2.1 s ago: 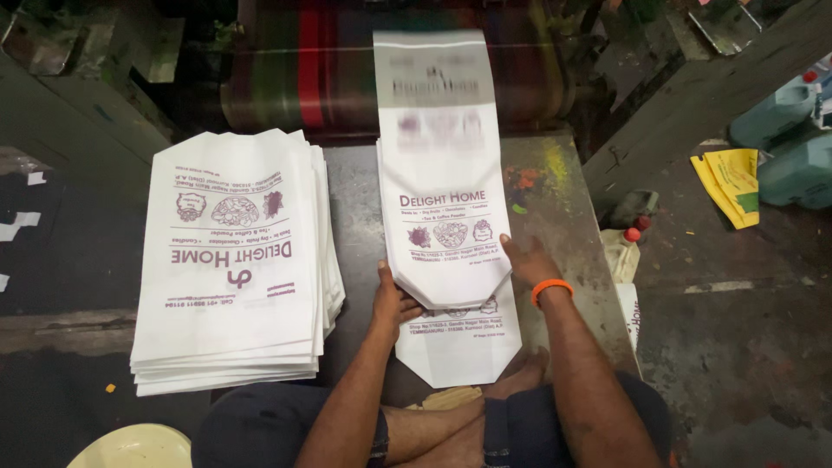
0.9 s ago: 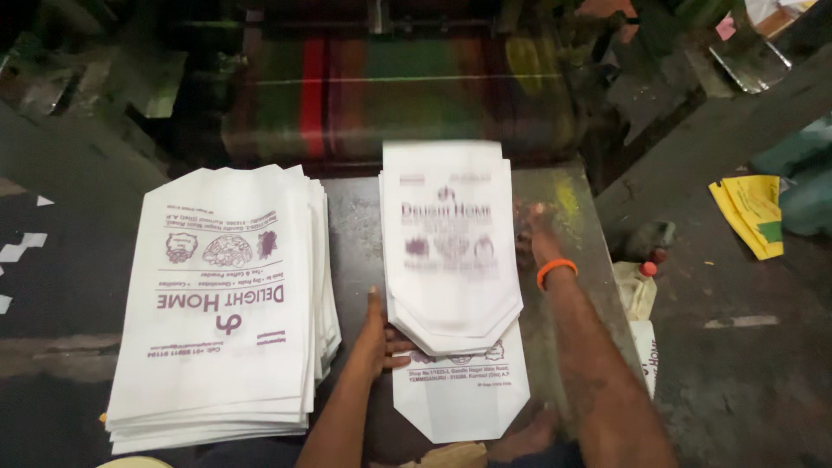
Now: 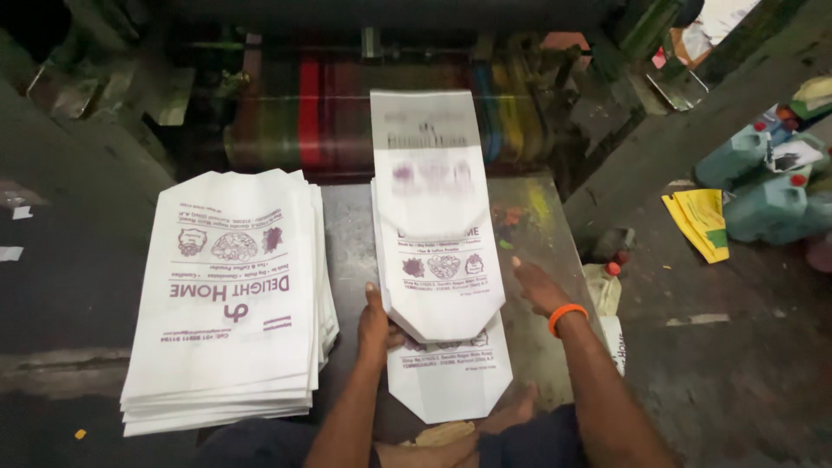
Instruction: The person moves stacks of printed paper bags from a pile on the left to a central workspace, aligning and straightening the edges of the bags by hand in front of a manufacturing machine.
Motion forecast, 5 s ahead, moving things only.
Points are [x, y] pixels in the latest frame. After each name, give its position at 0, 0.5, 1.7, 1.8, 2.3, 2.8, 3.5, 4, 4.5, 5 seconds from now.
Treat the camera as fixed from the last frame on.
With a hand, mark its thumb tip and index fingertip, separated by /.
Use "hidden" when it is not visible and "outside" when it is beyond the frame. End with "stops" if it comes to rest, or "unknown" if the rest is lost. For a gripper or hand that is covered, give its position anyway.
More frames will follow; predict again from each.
left hand: [369, 286]/[397, 303] [380, 292]/[386, 305] [376, 289]/[385, 303] [376, 289]/[384, 302] [398, 300]/[384, 294] stops
right hand: [522, 264]/[523, 272] [492, 264]/[516, 269] [486, 303]/[517, 323] [476, 319]/[491, 328] [484, 339]/[495, 326] [494, 320]/[508, 300] [491, 268]/[502, 273] [499, 259]/[519, 263] [488, 263]/[513, 266] [487, 267]/[520, 263]

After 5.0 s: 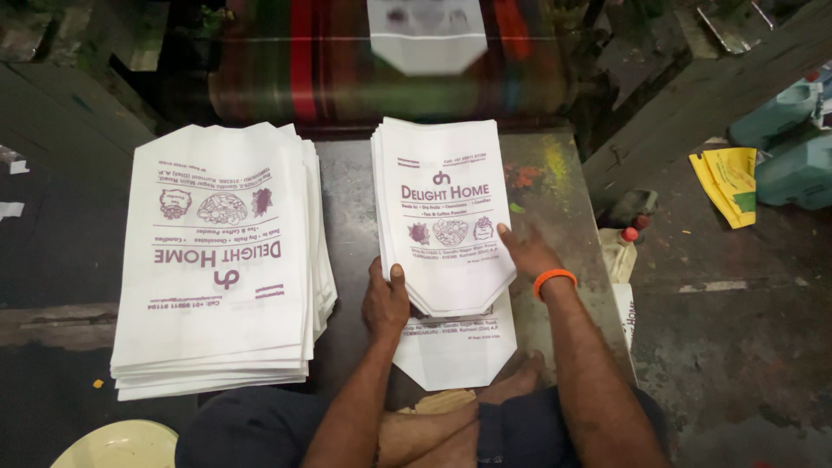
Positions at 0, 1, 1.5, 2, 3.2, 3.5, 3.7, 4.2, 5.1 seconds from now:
stack of white printed bags: [443, 213] [445, 214] [440, 208] [444, 209] [447, 212] [449, 215] [449, 226] [444, 222] [652, 178]
left hand: [398, 267]/[383, 256] [380, 253]/[385, 254] [365, 250]/[404, 261] [377, 253]/[393, 255] [373, 223]/[390, 252] [374, 210]/[388, 239] [387, 212]/[389, 235] [397, 222]/[393, 225] [552, 251]/[523, 173]
right hand: [496, 231]/[531, 227] [515, 232]/[508, 266] [520, 243]/[498, 301] [512, 226]/[516, 231] [539, 219]/[493, 239] [530, 208]/[492, 217] [525, 203]/[492, 215] [508, 207]/[487, 218] [656, 258]/[658, 230]

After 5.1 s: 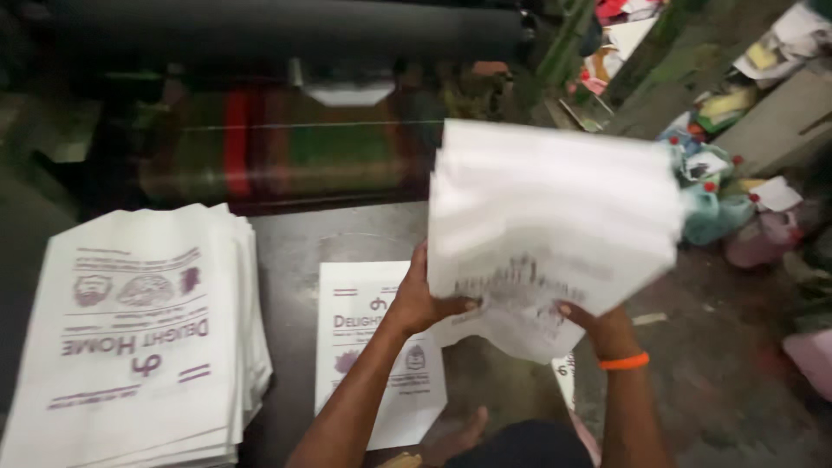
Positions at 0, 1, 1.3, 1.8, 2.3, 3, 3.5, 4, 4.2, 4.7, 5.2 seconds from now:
stack of white printed bags: [549, 234] [164, 242] [185, 292] [178, 281] [147, 294] stops
stack of white printed bags: hidden [343, 308] [343, 308] [343, 308] [343, 308] [386, 289] [392, 297] [390, 289] [391, 286] [386, 285] [381, 283]
left hand: [469, 306]/[437, 239] outside/[12, 334] [87, 360]/[86, 356] [56, 348]/[47, 319] [198, 406]/[197, 384] [344, 339]/[335, 357] [330, 334]/[343, 358] [331, 334]/[350, 345] [342, 328]/[350, 334] [333, 310]/[339, 316] [344, 316]/[328, 305]
right hand: [558, 303]/[558, 278] [202, 206]/[221, 220] [200, 253]/[213, 257] [190, 284]/[243, 254] [442, 289]/[453, 281] [452, 321]/[460, 327] [443, 313]/[449, 326] [442, 293]/[443, 307] [445, 294]/[446, 307] [454, 282]/[442, 316] [430, 305]/[454, 303]

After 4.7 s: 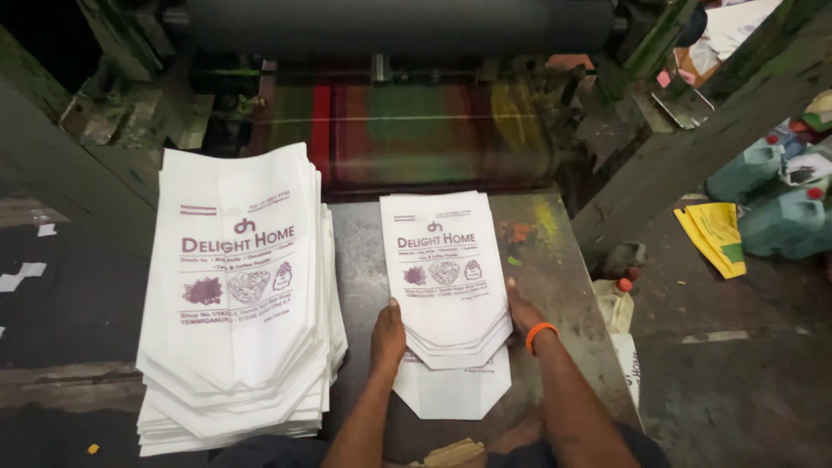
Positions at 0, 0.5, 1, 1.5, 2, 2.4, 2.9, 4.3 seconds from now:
left hand: [393, 298]/[396, 304] [402, 304]/[386, 293] [394, 301]/[380, 291] [397, 305]/[386, 296] [387, 301]/[379, 296] [402, 308]/[386, 294] stops
right hand: [511, 279]/[495, 312] [484, 300]/[507, 300] [494, 286]/[498, 298] [492, 280]/[506, 298] [507, 279]/[501, 311] [487, 288]/[521, 280] [497, 285]/[518, 284] [486, 286]/[498, 288]

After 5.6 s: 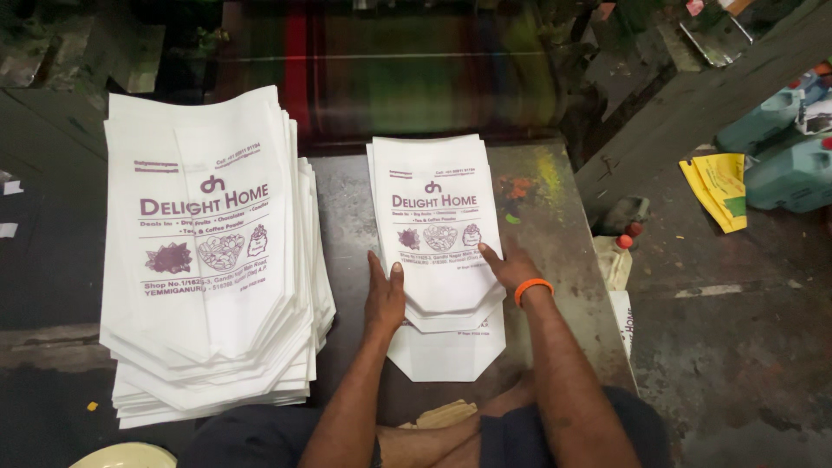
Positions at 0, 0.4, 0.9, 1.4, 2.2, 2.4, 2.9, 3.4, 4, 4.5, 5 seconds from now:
left hand: [398, 263]/[369, 250] [392, 265]/[370, 252] [398, 268]/[377, 250] [395, 268]/[375, 250] [396, 267]/[370, 252] [391, 264]/[364, 253] [394, 268]/[374, 251] [392, 265]/[364, 249] [394, 267]/[373, 250] [427, 305]/[363, 253] [427, 306]/[362, 249]
right hand: [481, 248]/[499, 242] [497, 235]/[520, 230] [477, 248]/[495, 250] [507, 233]/[513, 240] [490, 241]/[515, 238] [496, 240]/[509, 241] [486, 243]/[499, 244] [498, 234]/[519, 231] [475, 253]/[498, 240] [486, 301]/[524, 247] [480, 298]/[494, 275]

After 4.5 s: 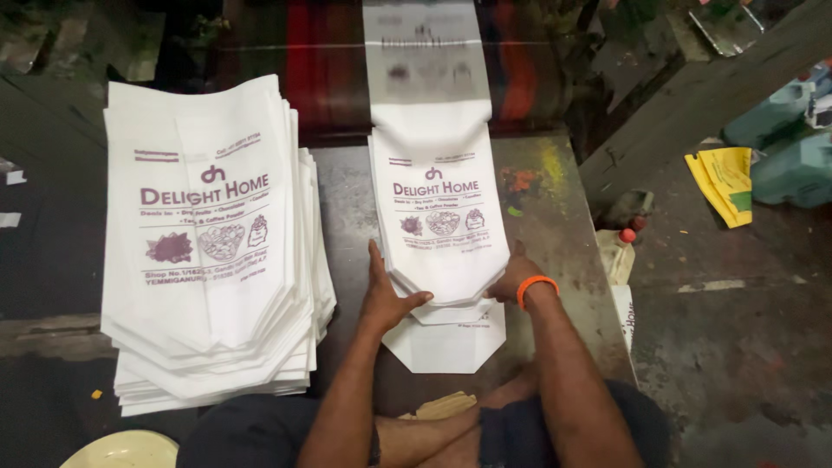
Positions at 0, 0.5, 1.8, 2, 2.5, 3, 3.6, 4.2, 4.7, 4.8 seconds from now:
left hand: [430, 298]/[366, 245] [430, 299]/[365, 241] [431, 300]/[363, 242] [433, 303]/[365, 244] [434, 304]/[366, 244] [436, 303]/[367, 244] [432, 284]/[370, 244] [430, 286]/[367, 244] [399, 258]/[360, 236] [401, 260]/[375, 234]
right hand: [490, 294]/[528, 240] [483, 291]/[497, 268] [486, 292]/[513, 244] [491, 288]/[520, 244] [494, 285]/[497, 260] [494, 277]/[499, 258] [495, 235]/[533, 225] [488, 229]/[517, 215] [479, 232]/[512, 213] [474, 234]/[497, 212]

